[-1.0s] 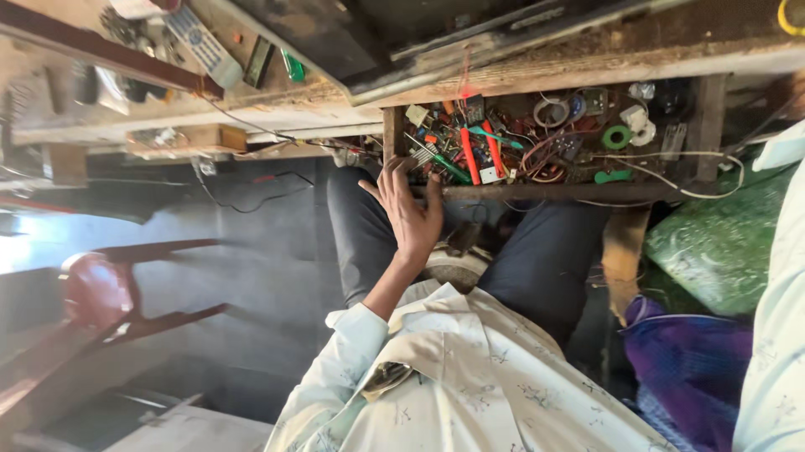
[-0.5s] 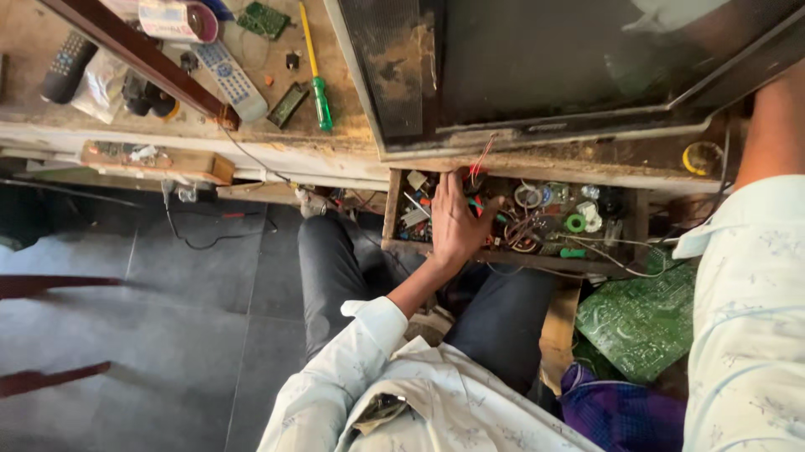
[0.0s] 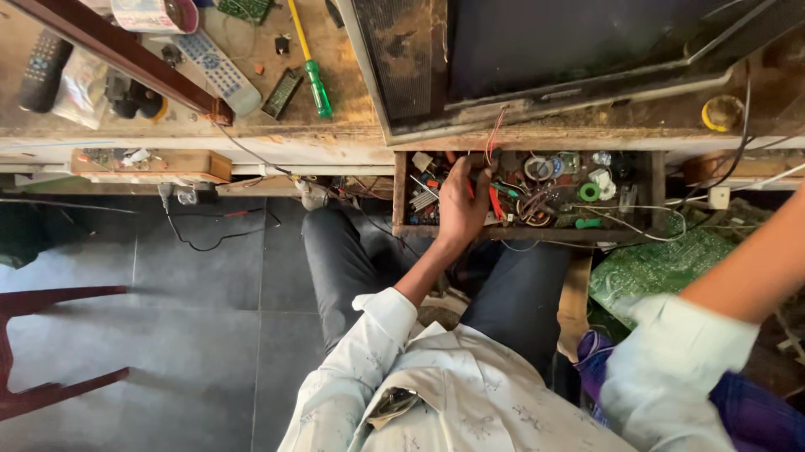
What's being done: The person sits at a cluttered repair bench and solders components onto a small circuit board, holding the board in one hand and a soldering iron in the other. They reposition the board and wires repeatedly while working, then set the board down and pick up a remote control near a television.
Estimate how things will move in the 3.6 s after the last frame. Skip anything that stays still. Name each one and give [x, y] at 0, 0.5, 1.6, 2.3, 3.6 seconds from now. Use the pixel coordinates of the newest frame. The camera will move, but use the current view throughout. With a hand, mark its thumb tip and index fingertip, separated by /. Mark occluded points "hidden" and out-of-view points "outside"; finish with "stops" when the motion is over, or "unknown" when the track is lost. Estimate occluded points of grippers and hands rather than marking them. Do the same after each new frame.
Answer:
small circuit board with red LED and wires: [477, 173] [480, 184] [472, 192] stops
light grey remote control with colored buttons: hidden [531, 246] [491, 274] [494, 259] [499, 259]
left hand: [486, 173]/[478, 160] [482, 191]/[474, 167] [461, 182]/[481, 190] [457, 184]/[478, 186] [456, 186]/[481, 193]
right hand: [789, 121]/outside [514, 266]/[526, 233] [502, 277]/[481, 267] [505, 266]/[484, 252] [491, 274]/[490, 254]

